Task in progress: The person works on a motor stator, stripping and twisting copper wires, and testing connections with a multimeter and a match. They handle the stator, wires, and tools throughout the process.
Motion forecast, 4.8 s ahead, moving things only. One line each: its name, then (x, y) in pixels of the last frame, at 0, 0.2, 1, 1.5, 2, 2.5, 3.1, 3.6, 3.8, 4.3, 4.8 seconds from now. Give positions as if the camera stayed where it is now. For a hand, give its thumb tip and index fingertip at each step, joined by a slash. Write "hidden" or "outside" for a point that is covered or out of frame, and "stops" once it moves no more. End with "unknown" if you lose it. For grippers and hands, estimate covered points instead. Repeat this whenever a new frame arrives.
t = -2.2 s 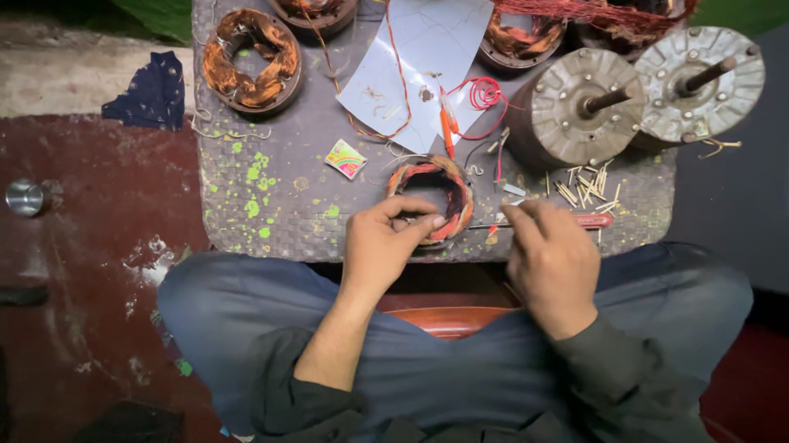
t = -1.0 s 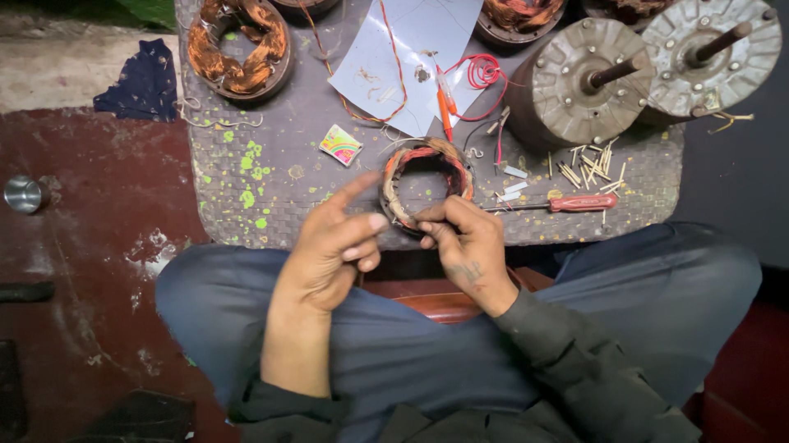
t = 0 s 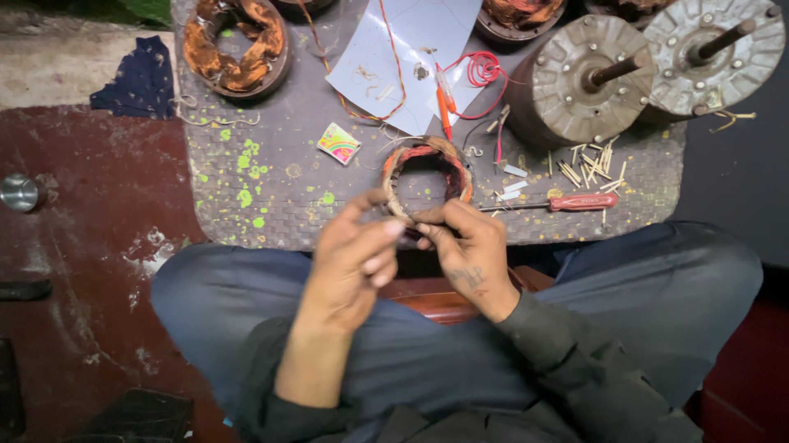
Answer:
continuity tester with red wire and probes: (469, 78) (469, 78) (469, 78) (469, 78) (464, 68) (473, 69) (515, 276) (473, 300) (489, 295) (447, 264) (444, 259)
left hand: (392, 228)/(384, 196) (248, 215)/(246, 180) (314, 163)/(300, 152) (319, 125)/(310, 101) (337, 128)/(336, 106) (280, 80)/(263, 50) (515, 323)/(525, 287) (446, 267)/(448, 243) (399, 247)/(386, 215) (385, 238)/(381, 209) (378, 234)/(379, 208)
right hand: (426, 221)/(421, 217) (427, 218)/(422, 211) (529, 210)/(530, 202) (598, 182)/(603, 171) (428, 113)/(451, 89) (504, 109)/(522, 99) (514, 300)/(503, 282) (506, 251)/(499, 215) (518, 193)/(509, 177) (507, 175)/(496, 169) (506, 170)/(495, 174)

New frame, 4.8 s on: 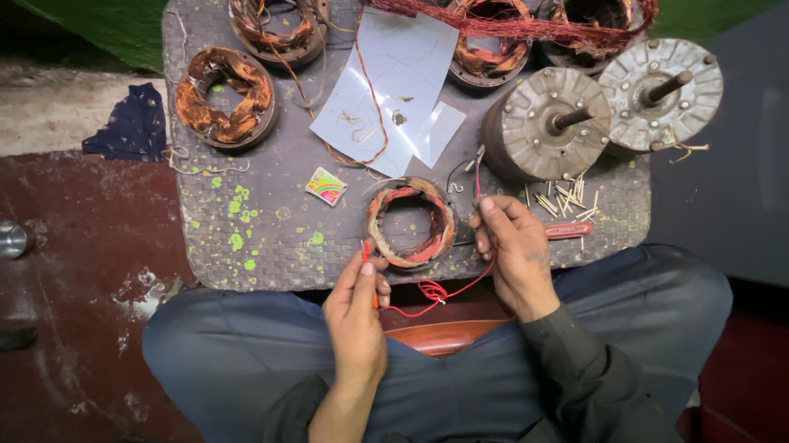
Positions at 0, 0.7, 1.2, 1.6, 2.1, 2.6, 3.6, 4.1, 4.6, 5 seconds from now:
continuity tester with red wire and probes: (433, 292) (426, 289) (423, 287) (421, 286) (422, 284) (422, 286) (421, 286) (421, 287) (421, 293) (406, 279)
left hand: (369, 269)/(370, 243) (368, 267)/(369, 250) (372, 269)/(366, 247) (372, 268)/(369, 254) (368, 266)/(372, 260) (364, 262)/(370, 260) (365, 264)/(372, 259) (363, 264)/(370, 260) (368, 333)/(343, 317) (282, 219)/(289, 209)
right hand: (489, 203)/(479, 206) (492, 209)/(489, 217) (490, 214)/(487, 220) (488, 214)/(485, 220) (487, 215)/(484, 221) (491, 212)/(487, 220) (493, 212)/(488, 221) (493, 212)/(486, 219) (558, 237)/(558, 227) (572, 208)/(581, 203)

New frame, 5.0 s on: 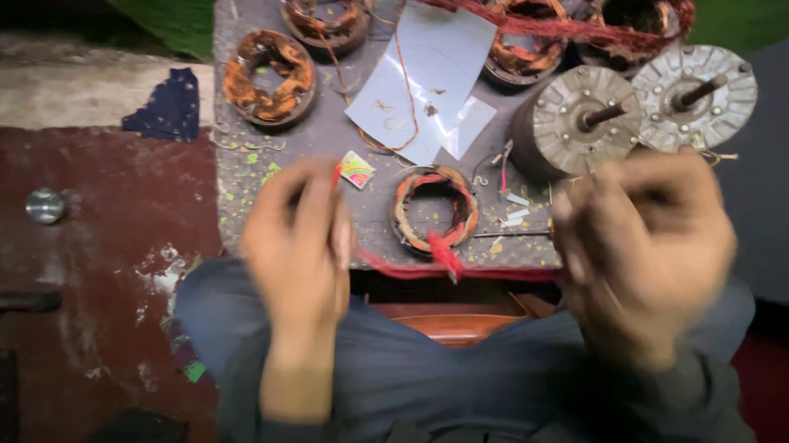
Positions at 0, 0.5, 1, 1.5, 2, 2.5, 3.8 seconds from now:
continuity tester with red wire and probes: (445, 256) (432, 233) (432, 232) (433, 235) (432, 233) (434, 237) (484, 204)
left hand: (325, 195)/(331, 188) (401, 198)/(398, 184) (403, 197)/(401, 189) (405, 202)/(401, 188) (408, 196)/(405, 188) (392, 189)/(397, 190) (401, 196)/(379, 166)
right hand: (612, 197)/(620, 194) (476, 159)/(477, 158) (475, 168)/(474, 165) (476, 168)/(476, 167) (474, 170)/(475, 169) (474, 169)/(473, 170) (529, 190)/(516, 174)

